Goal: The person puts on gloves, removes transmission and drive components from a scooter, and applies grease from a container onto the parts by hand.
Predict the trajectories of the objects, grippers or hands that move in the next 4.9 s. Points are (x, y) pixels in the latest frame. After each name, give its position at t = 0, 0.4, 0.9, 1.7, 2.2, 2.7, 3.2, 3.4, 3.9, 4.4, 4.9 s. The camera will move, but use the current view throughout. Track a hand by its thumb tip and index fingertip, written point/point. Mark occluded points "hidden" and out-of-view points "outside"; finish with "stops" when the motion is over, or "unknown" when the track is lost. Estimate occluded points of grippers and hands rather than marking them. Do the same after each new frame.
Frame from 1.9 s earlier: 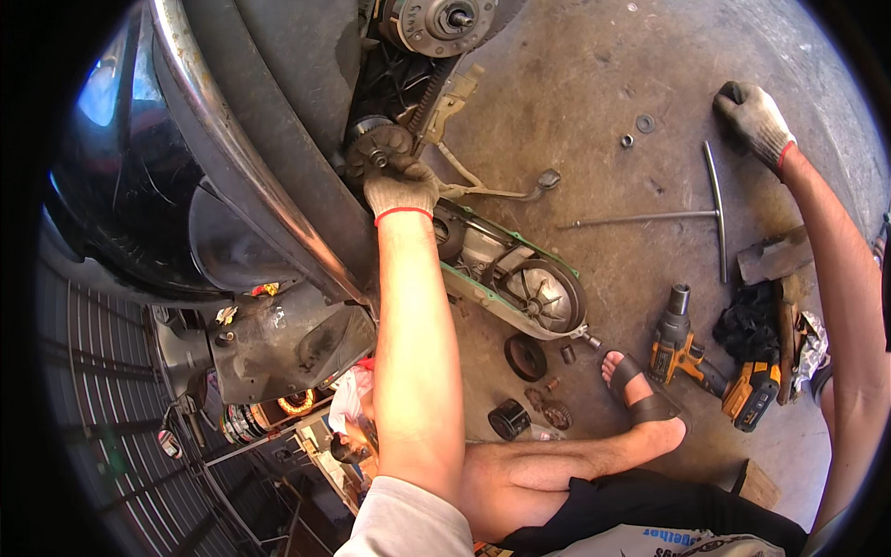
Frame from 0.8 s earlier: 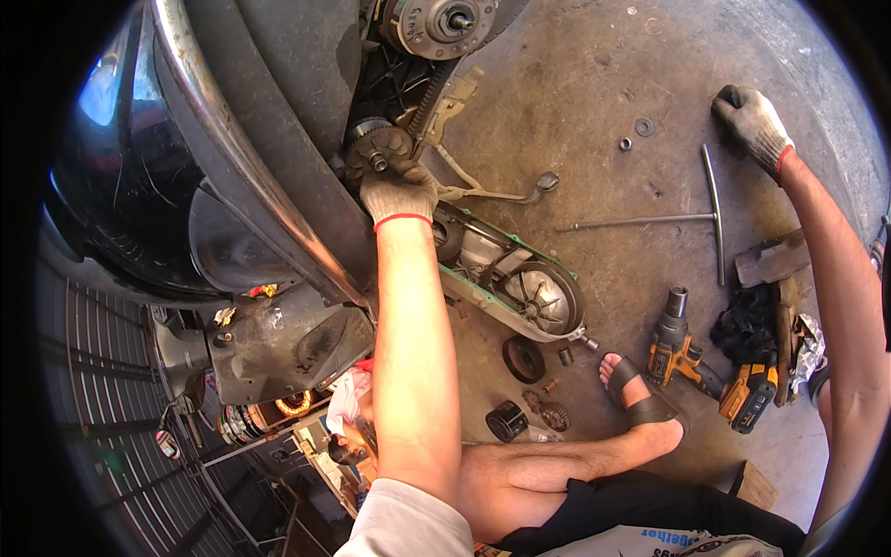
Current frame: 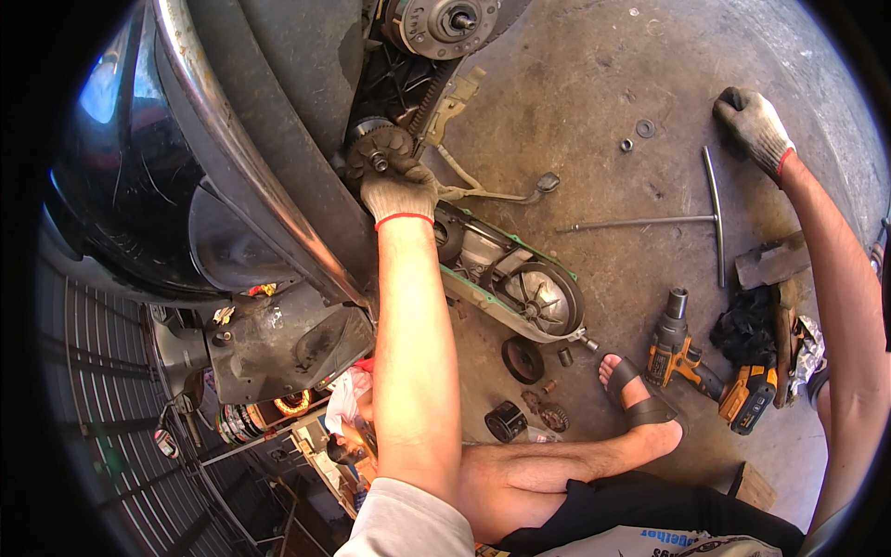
small steel nut: (380, 164) (380, 164) (382, 163) (527, 177) (607, 194) stops
finned toothed pulley plate: (380, 152) (380, 152) (380, 152) (380, 152) (380, 152) (385, 168) (389, 166) (400, 160) stops
left hand: (370, 159)/(378, 144) (370, 157)/(381, 146) (372, 156)/(380, 145) (558, 169)/(541, 183) (554, 172)/(556, 184) (365, 178)/(374, 145) (365, 169)/(374, 142) (370, 165)/(377, 140) (374, 172)/(378, 142) (373, 174)/(380, 145) (377, 180)/(384, 152)
right hand: (719, 105)/(722, 117) (719, 102)/(725, 116) (720, 104)/(726, 119) (721, 104)/(726, 111) (650, 115)/(646, 103) (394, 149)/(383, 124) (385, 146)/(376, 127) (389, 142)/(378, 123) (385, 146)/(375, 127) (391, 143)/(374, 127) (395, 141)/(373, 127)

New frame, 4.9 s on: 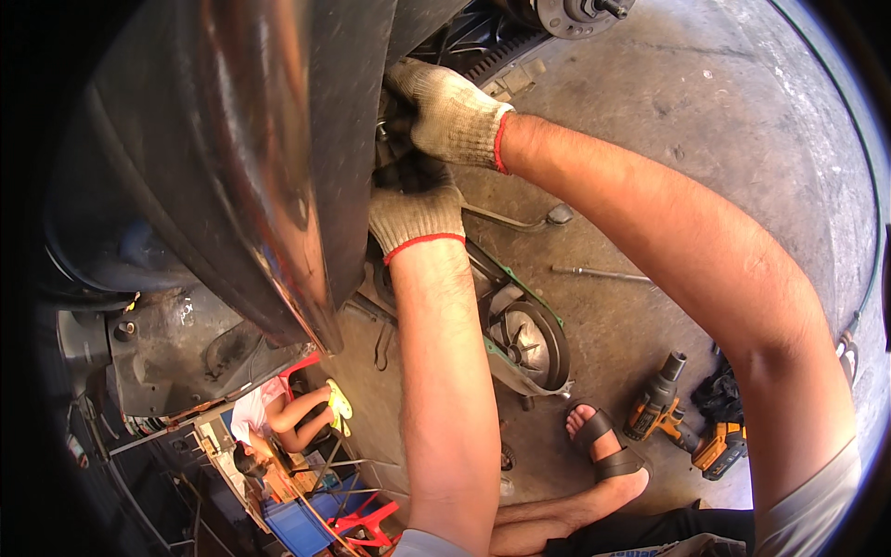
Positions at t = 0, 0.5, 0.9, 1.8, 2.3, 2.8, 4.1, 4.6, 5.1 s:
finned toothed pulley plate: (395, 142) (388, 149) (394, 152) (563, 162) (741, 194) (743, 192) (746, 199) stops
starter pinion gear: hidden hidden hidden hidden (323, 118) (328, 116) (330, 128) (572, 189) (720, 337)
metal starter gear cap: hidden hidden hidden hidden hidden hidden hidden (565, 223) (699, 357)
left hand: (352, 161)/(372, 125) (352, 158)/(369, 121) (355, 154)/(378, 116) (539, 188)/(552, 175) (448, 165)/(460, 162) (330, 114)/(336, 92) (313, 126)/(334, 121) (522, 231)/(589, 237) (664, 365)/(709, 378)
right hand: (402, 114)/(375, 86) (396, 116)/(372, 87) (397, 122)/(380, 94) (600, 145)/(591, 109) (756, 192)/(743, 152) (765, 180)/(755, 145) (760, 161)/(752, 138) (763, 160)/(754, 123) (764, 319)/(731, 307)

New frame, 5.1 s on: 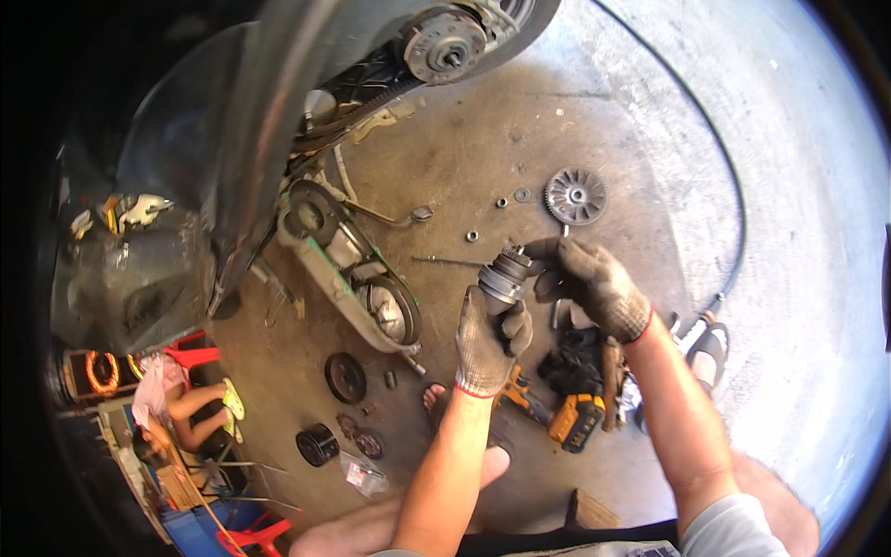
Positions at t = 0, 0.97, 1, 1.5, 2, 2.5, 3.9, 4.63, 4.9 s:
starter pinion gear: (512, 263) (557, 387) (556, 386) (568, 384) (599, 359) (580, 345) hidden hidden hidden
metal starter gear cap: (500, 284) (543, 386) (542, 386) (545, 381) (533, 413) (537, 418) (308, 471) (300, 457) (305, 447)
round black tub lid: (310, 448) (310, 448) (310, 448) (310, 448) (310, 448) (310, 448) (310, 448) (318, 453) (331, 449)
left hand: (463, 282)/(519, 311) (568, 400)/(559, 355) (570, 400)/(561, 355) (559, 403)/(563, 364) (518, 433)/(545, 377) (529, 448)/(546, 384) (301, 466)/(304, 454) (293, 465)/(298, 449) (300, 459)/(304, 439)
right hand: (556, 252)/(533, 252) (558, 364)/(568, 347) (559, 364)/(568, 347) (564, 365)/(578, 348) (603, 334)/(599, 326) (582, 359)/(590, 347) (430, 376)/(431, 357) (326, 470)/(324, 447) (359, 465)/(357, 431)

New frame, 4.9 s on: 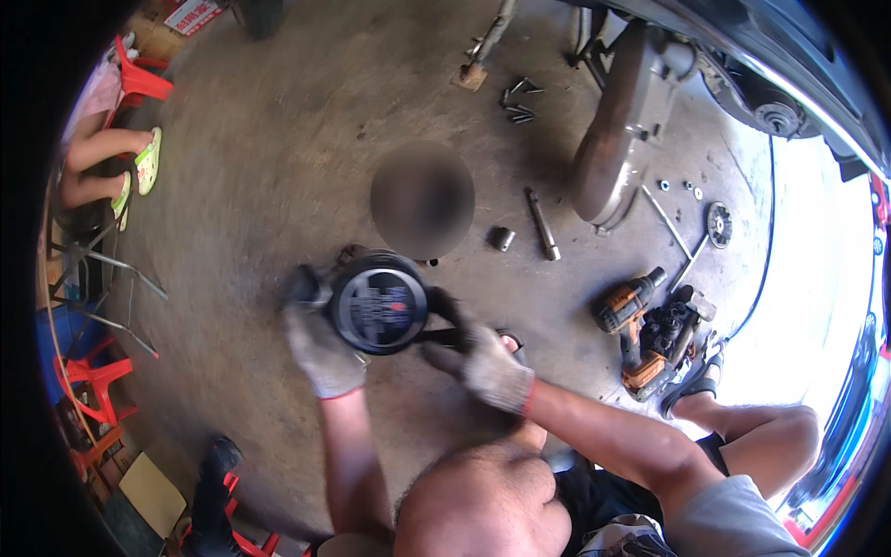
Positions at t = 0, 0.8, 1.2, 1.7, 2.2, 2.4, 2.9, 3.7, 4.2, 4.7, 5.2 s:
metal starter gear cap: (308, 285) (557, 267) (563, 275) (559, 269) (559, 274) (563, 282) (572, 295) (570, 294) (562, 290) (549, 274) (563, 293)
black grease tub: (380, 299) (558, 330) stops
round black tub lid: (379, 308) (555, 334) (543, 342) (544, 340) (544, 347) (543, 352) (546, 363) (547, 368) (542, 373) (553, 382) (599, 399)
left hand: (288, 306)/(310, 268) (564, 269)/(562, 255) (564, 269)/(571, 269) (562, 264)/(568, 265) (559, 267)/(564, 270) (563, 276)/(567, 278) (580, 293)/(576, 288) (575, 292)/(572, 287) (567, 288)/(563, 284) (560, 277)/(556, 269) (569, 310)/(557, 271)
right hand: (424, 351)/(432, 294) (574, 300)/(589, 298) (569, 304)/(581, 308) (572, 295)/(582, 300) (556, 310)/(575, 304) (549, 321)/(572, 309) (556, 339)/(578, 328) (559, 361)/(579, 334) (544, 374)/(558, 344) (579, 382)/(590, 367) (596, 426)/(605, 411)

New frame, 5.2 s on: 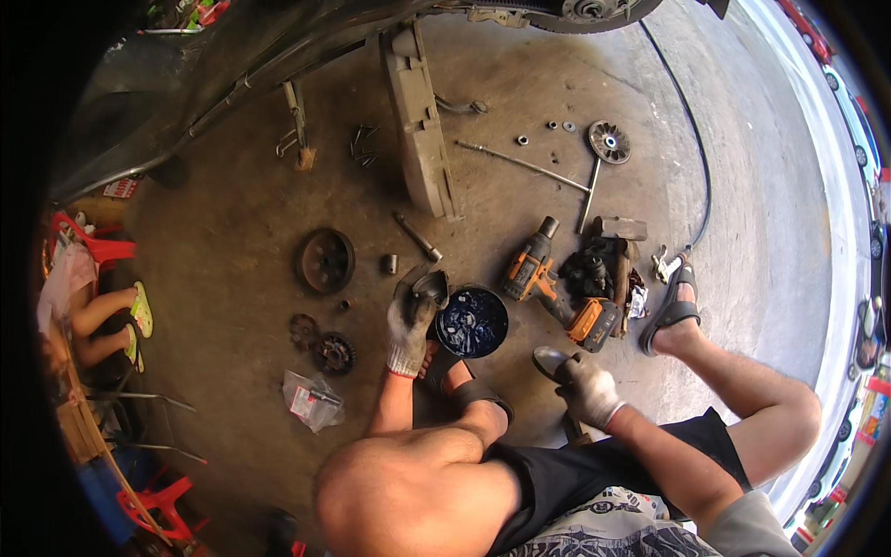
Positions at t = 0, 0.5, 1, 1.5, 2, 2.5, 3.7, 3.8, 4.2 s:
metal starter gear cap: (432, 285) (405, 285) (336, 287) (344, 293) (303, 297) (292, 301) (271, 321) (263, 326) (260, 352)
left hand: (432, 298)/(426, 269) (389, 283)/(400, 264) (311, 289)/(335, 290) (317, 289)/(348, 298) (276, 292)/(299, 303) (271, 292)/(289, 307) (244, 322)/(270, 323) (237, 335)/(263, 333) (236, 365)/(263, 366)
right hand: (560, 391)/(565, 374) (458, 329)/(456, 311) (356, 378)/(348, 330) (395, 335)/(386, 318) (325, 371)/(315, 327) (380, 339)/(370, 338) (378, 428)/(355, 406) (427, 441)/(391, 422) (523, 342)/(496, 322)

